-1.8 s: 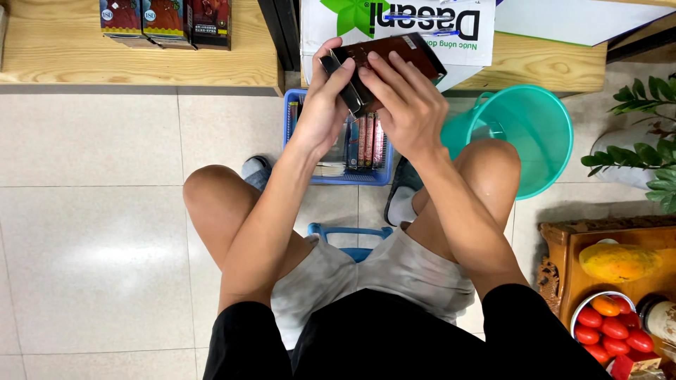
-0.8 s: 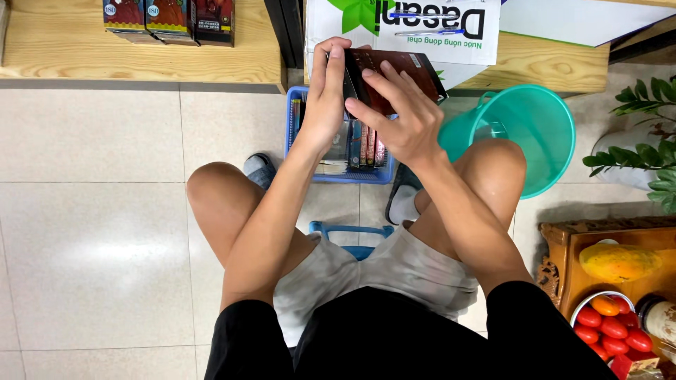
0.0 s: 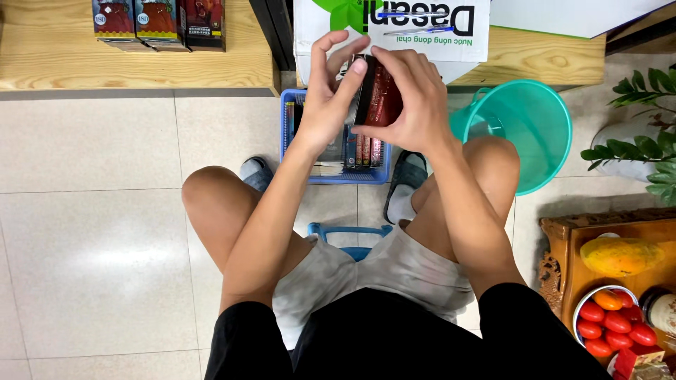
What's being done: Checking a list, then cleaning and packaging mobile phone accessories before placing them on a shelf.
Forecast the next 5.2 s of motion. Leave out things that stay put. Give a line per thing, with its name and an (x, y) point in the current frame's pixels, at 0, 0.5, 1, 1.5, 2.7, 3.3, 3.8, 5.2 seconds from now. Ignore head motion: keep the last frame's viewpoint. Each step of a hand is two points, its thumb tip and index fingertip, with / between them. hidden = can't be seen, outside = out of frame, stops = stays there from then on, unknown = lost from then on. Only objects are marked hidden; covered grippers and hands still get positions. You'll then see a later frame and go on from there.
stack of red and black screen protector packs: (389, 91) (400, 85) (398, 87) (359, 61) (242, 75) (242, 42) (241, 22) (248, 17)
left hand: (356, 65)/(349, 42) (349, 72)/(360, 38) (369, 87)/(364, 41) (318, 53)/(308, 20) (313, 77)/(310, 54) (320, 82)/(323, 58) (320, 88)/(322, 65) (304, 67)/(313, 46)
right hand: (347, 128)/(375, 50) (349, 97)/(389, 37) (365, 91)/(381, 44) (352, 103)/(391, 32) (261, 87)/(261, 109) (253, 58)/(245, 78) (228, 57)/(235, 66) (233, 58)/(205, 51)

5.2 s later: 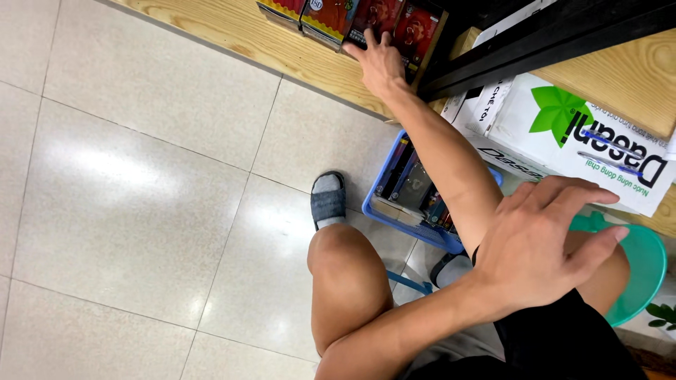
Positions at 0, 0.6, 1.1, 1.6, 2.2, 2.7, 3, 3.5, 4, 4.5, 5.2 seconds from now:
stack of red and black screen protector packs: (417, 37) (417, 37) (417, 37) (425, 38) (422, 37) (423, 35) (427, 30) (444, 59) stops
stack of red and black screen protector packs: (375, 21) (381, 21) (390, 23) (385, 30) (382, 30) (410, 34) stops
green plastic bucket: (618, 264) (618, 264) (618, 264) (618, 264) (618, 264) (618, 264) (618, 264) (618, 264) (618, 264) (595, 261) outside
left hand: (616, 232)/(611, 195) (614, 231)/(606, 200) (619, 240)/(612, 207) (633, 271)/(630, 238) (631, 258)/(626, 226) (617, 251)/(612, 219) (628, 266)/(623, 229) (592, 301)/(601, 288) (547, 300)/(533, 308) (506, 280)/(497, 283) outside
right hand: (375, 65)/(350, 45) (362, 72)/(352, 38) (353, 56)/(365, 40) (392, 85)/(396, 51) (368, 82)/(370, 44) (387, 65)/(380, 35) (388, 70)/(382, 43) (509, 265)/(505, 264) (550, 285)/(556, 296) (544, 283)/(560, 282) outside

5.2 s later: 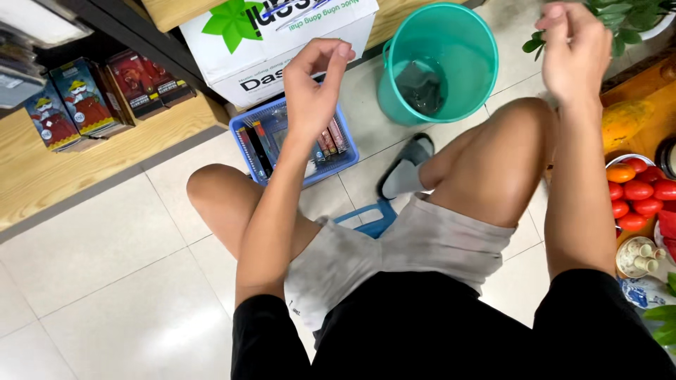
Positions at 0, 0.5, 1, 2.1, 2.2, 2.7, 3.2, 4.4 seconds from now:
green plastic bucket: (439, 65) (442, 58) (418, 83) (399, 106) stops
gray cloth: (419, 87) (419, 87) (419, 87) (391, 84) (390, 90) (394, 95) (407, 103) (397, 87)
left hand: (342, 50)/(350, 57) (348, 70)/(351, 78) (391, 79)/(392, 79) (386, 119)/(368, 107) (384, 125)/(366, 113) (376, 116)/(364, 131) (390, 105)/(379, 121) (387, 109)/(385, 124)
right hand: (546, 23)/(530, 23) (422, 121)/(422, 116) (388, 147)/(389, 150) (384, 116)/(382, 103) (388, 113)/(385, 104) (380, 104)/(376, 114) (401, 99)/(398, 111) (390, 113)/(388, 116)

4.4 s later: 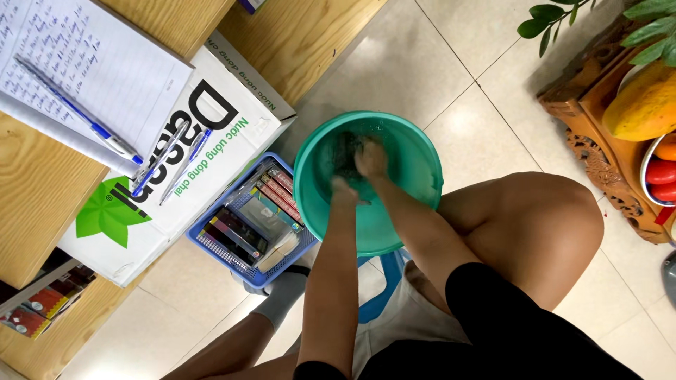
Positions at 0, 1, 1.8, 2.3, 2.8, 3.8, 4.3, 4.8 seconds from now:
gray cloth: (350, 160) (337, 157) (343, 164) (338, 182) (338, 244) (329, 225) (345, 222) (338, 189)
left hand: (348, 177)/(353, 185) (327, 147)/(336, 158) (322, 162)/(317, 169) (322, 167)/(309, 162) (354, 173)/(345, 175) (306, 180)/(300, 162) (325, 173)/(334, 156) (320, 149)/(331, 146)
right hand: (357, 148)/(357, 149) (344, 149)/(340, 163) (346, 163)/(347, 137) (348, 165)/(355, 166) (335, 197)/(329, 199) (341, 174)/(340, 161) (344, 182)/(348, 164) (350, 168)/(350, 142)

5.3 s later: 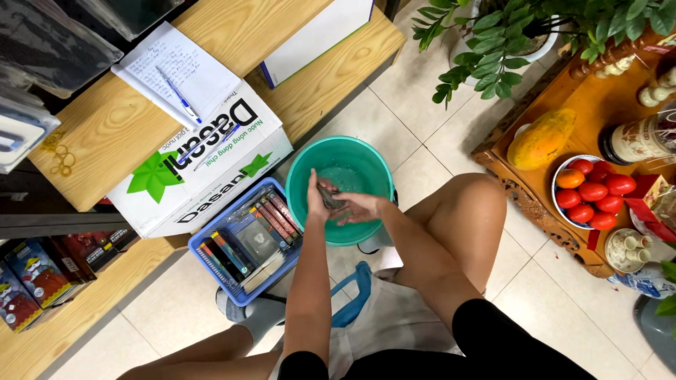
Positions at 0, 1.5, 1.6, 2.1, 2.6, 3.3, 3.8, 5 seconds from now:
gray cloth: (330, 199) (328, 211) (330, 212) (333, 215) (329, 217) (335, 211) (330, 204) (339, 207)
left hand: (312, 169)/(323, 187) (310, 177)/(315, 198) (315, 176)/(317, 200) (323, 182)/(331, 201) (312, 195)/(323, 201) (314, 165)/(313, 190) (322, 165)/(329, 185) (334, 227)/(336, 196)
right hand: (331, 196)/(332, 207) (323, 225)/(335, 220) (327, 222)/(337, 223) (335, 226)/(343, 229) (340, 219)/(341, 228) (321, 216)/(323, 221) (321, 215)/(329, 217) (330, 219)/(342, 215)

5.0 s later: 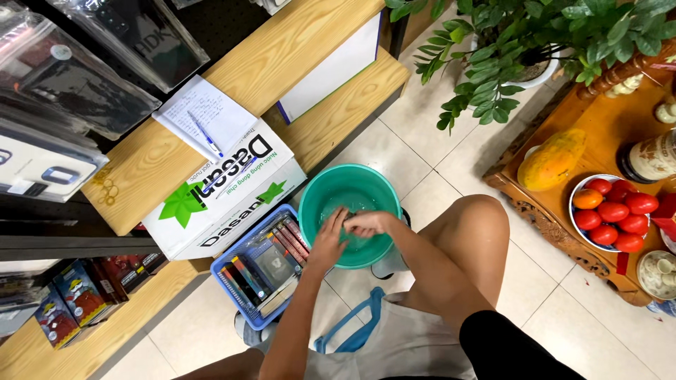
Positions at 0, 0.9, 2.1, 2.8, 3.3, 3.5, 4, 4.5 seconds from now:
green plastic bucket: (350, 215) (350, 215) (350, 215) (350, 209) (351, 195) (356, 184) (373, 156) (375, 143)
gray cloth: (351, 221) (358, 226) (350, 223) (352, 210) (336, 208) (333, 201) (358, 170) (350, 147)
left hand: (346, 240)/(347, 210) (349, 225)/(350, 227) (361, 237)/(354, 233) (364, 248)/(354, 246) (352, 237)/(343, 234) (354, 224)/(342, 227) (375, 200)/(366, 177) (382, 190)/(374, 177)
right hand: (342, 233)/(354, 229) (363, 223)/(365, 226) (358, 216)/(360, 220) (351, 208)/(364, 208) (337, 206)/(345, 201) (334, 203)/(340, 196) (361, 176)/(369, 167) (356, 154)/(360, 142)

